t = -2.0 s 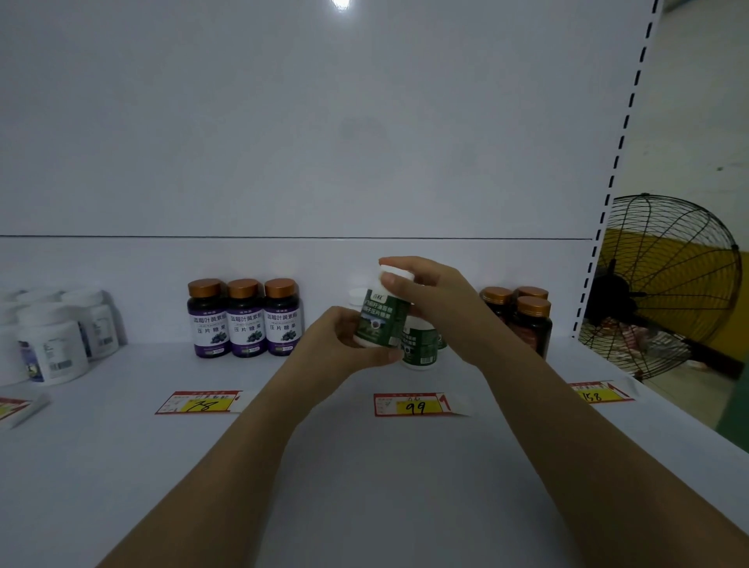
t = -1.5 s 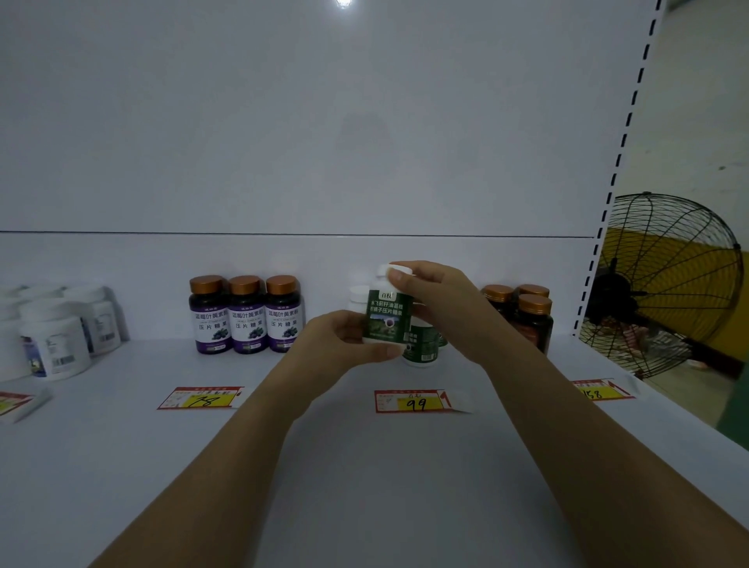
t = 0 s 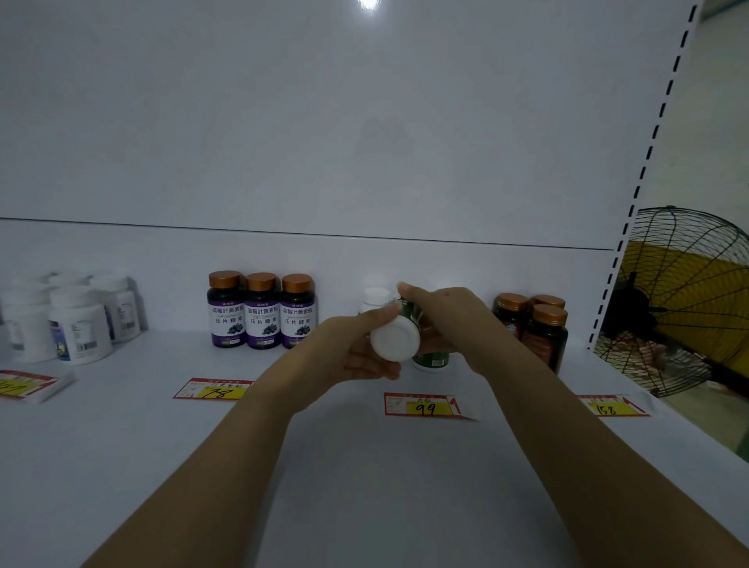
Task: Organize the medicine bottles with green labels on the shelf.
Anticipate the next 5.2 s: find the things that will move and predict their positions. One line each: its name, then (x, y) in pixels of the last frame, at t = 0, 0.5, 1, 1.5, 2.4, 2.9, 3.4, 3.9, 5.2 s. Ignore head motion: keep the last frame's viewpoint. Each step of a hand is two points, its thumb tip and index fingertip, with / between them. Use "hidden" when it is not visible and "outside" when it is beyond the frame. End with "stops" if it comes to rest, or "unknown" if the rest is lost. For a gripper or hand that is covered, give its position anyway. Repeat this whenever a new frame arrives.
white bottle with green label: (399, 328) (400, 303) (395, 298) (401, 309) (410, 284) (405, 321) (407, 318) (407, 318) hidden
white bottle with green label: hidden hidden (449, 325) (449, 325) (449, 325) (449, 325) (450, 320) (448, 248) (398, 323)
left hand: (398, 309)/(404, 334) (413, 340)/(406, 318) (399, 344)/(390, 302) (402, 352)/(395, 312) (374, 370)/(356, 343) (373, 371)/(355, 343) (373, 370)/(357, 344) (394, 366)/(376, 337) (416, 373)/(413, 339)
right hand: (394, 282)/(408, 318) (402, 269)/(401, 272) (408, 260)/(404, 255) (395, 258)/(407, 261) (401, 252)/(406, 244) (395, 295)/(405, 287) (432, 298)/(446, 298) (437, 208)/(447, 211) (414, 282)/(399, 282)

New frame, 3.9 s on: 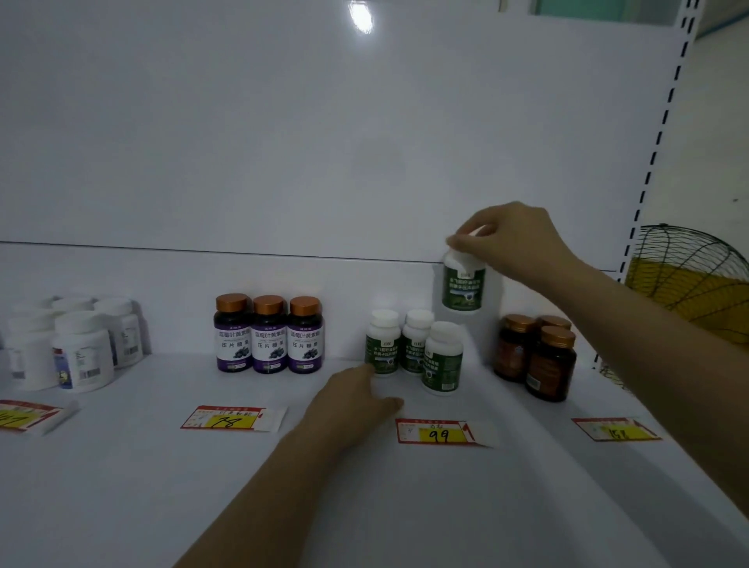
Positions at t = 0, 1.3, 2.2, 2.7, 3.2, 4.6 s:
white bottle with green label: (465, 278) (417, 353) (423, 357) (427, 353) (430, 341) (433, 335)
left hand: (405, 391)/(385, 360) (430, 400)/(426, 365) (437, 404)/(430, 365) (432, 395)/(434, 364) (437, 385)/(436, 357) (441, 383)/(428, 347)
right hand: (447, 234)/(455, 236) (425, 307)/(410, 307) (418, 308)/(413, 311) (423, 305)/(420, 305) (435, 298)/(428, 297) (436, 301)/(429, 288)

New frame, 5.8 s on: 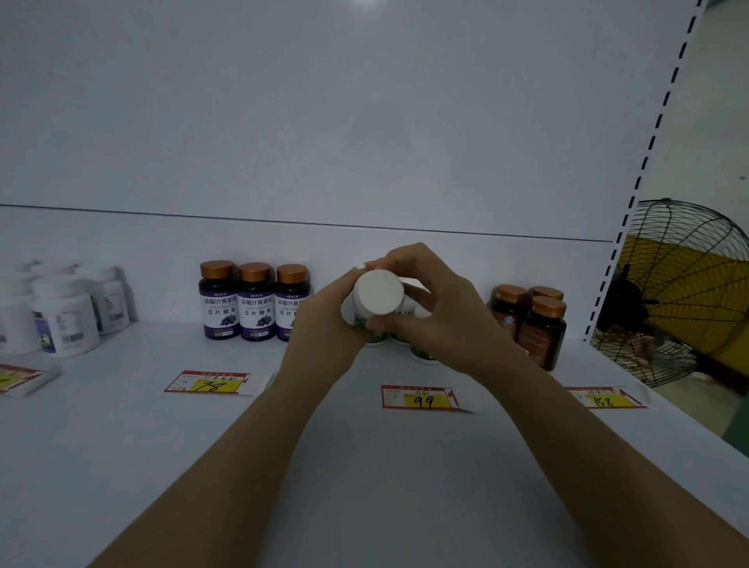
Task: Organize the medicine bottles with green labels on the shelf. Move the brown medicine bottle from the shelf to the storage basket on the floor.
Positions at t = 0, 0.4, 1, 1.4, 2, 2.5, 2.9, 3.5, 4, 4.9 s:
white bottle with green label: (378, 302) (410, 304) (409, 306) (410, 297) (413, 310) (452, 257) (446, 308) (455, 312) stops
brown bottle with orange cap: (542, 333) (542, 333) (542, 333) (542, 333) (542, 333) (542, 333) (542, 333) (542, 333) (542, 333) (710, 328)
left hand: (387, 311)/(376, 269) (413, 305)/(413, 313) (409, 311)/(413, 316) (419, 351)/(413, 299) (418, 350)/(407, 300) (369, 349)/(362, 336) (355, 357)/(343, 336) (376, 329)/(364, 329) (530, 350)/(517, 347) (592, 357)/(555, 326)
right hand: (368, 317)/(377, 269) (406, 262)/(404, 287) (407, 261)/(408, 279) (424, 248)/(416, 255) (410, 267)/(416, 269) (441, 232)/(445, 214) (434, 279)/(440, 278) (545, 235)/(534, 240) (583, 275)/(566, 259) (582, 278)/(577, 279)

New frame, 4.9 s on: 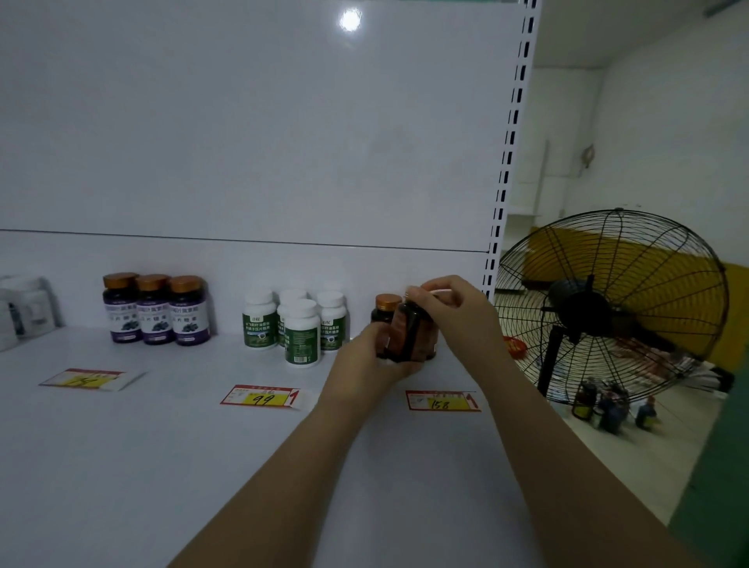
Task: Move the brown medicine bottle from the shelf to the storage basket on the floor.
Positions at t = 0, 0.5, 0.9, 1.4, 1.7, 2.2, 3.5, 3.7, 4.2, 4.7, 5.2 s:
brown bottle with orange cap: (411, 328) (414, 323) (397, 323) (393, 327) (412, 330) (430, 328) outside hidden hidden outside outside
left hand: (424, 361)/(403, 332) (436, 359)/(408, 327) (413, 359)/(394, 323) (408, 364)/(393, 336) (422, 375)/(403, 346) (378, 361)/(365, 351) unknown
right hand: (411, 286)/(419, 287) (428, 284)/(419, 290) (408, 294)/(410, 283) (390, 303)/(395, 279) (405, 296)/(413, 290) (426, 292)/(435, 286) unknown

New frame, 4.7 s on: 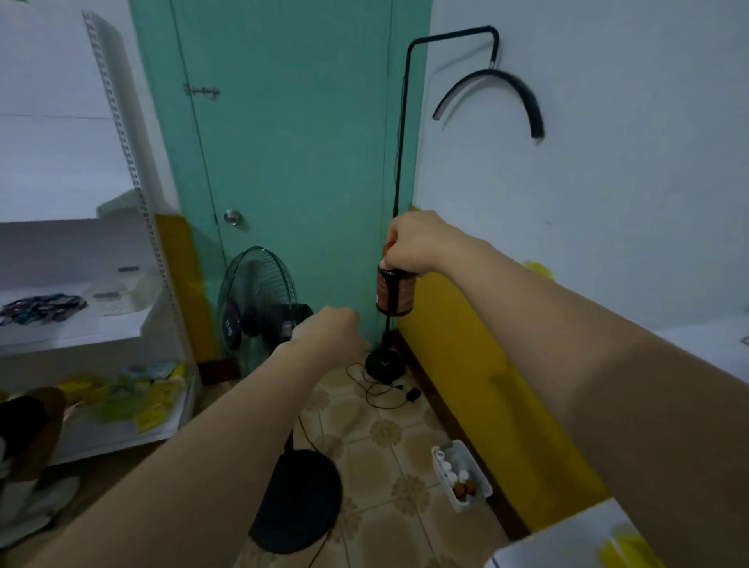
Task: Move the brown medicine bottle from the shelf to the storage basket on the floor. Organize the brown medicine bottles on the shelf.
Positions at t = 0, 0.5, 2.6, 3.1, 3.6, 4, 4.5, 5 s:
brown bottle with orange cap: (396, 281) (399, 249) hidden (453, 439) (453, 439) (453, 439) hidden hidden
left hand: (366, 338)/(349, 337) (376, 281)/(366, 283) unknown
right hand: (389, 259)/(393, 259) (393, 234)/(397, 235) unknown

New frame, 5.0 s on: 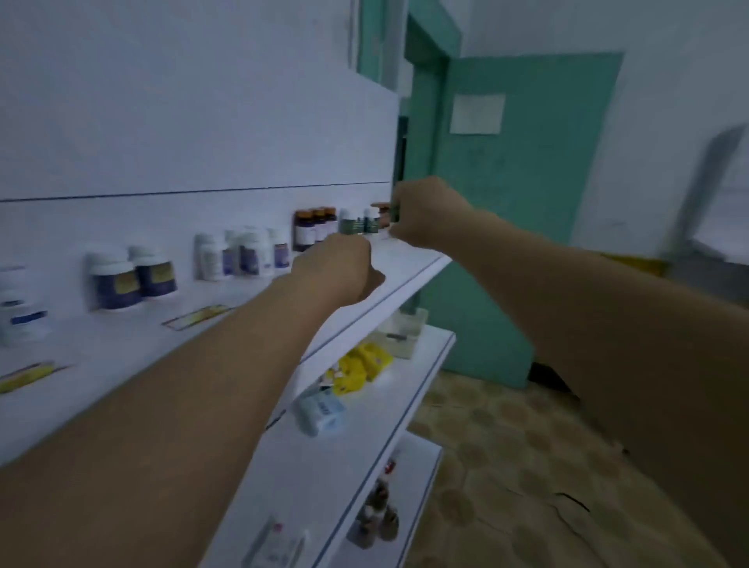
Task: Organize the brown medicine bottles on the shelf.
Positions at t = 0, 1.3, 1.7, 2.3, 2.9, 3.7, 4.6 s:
brown bottle with orange cap: hidden (383, 214) (383, 214) (383, 214) (383, 215) (396, 202) (401, 199)
left hand: (382, 269)/(362, 271) (531, 230)/(522, 231) (475, 212)/(472, 215) (409, 216)/(401, 218) (396, 226)/(380, 224) (406, 211)/(393, 207) (412, 208)/(398, 204)
right hand: (402, 219)/(396, 208) (546, 221)/(544, 215) (480, 205)/(476, 201) (406, 204)/(400, 199) (382, 204)/(377, 203) (396, 188)/(389, 189) (400, 185)/(393, 186)

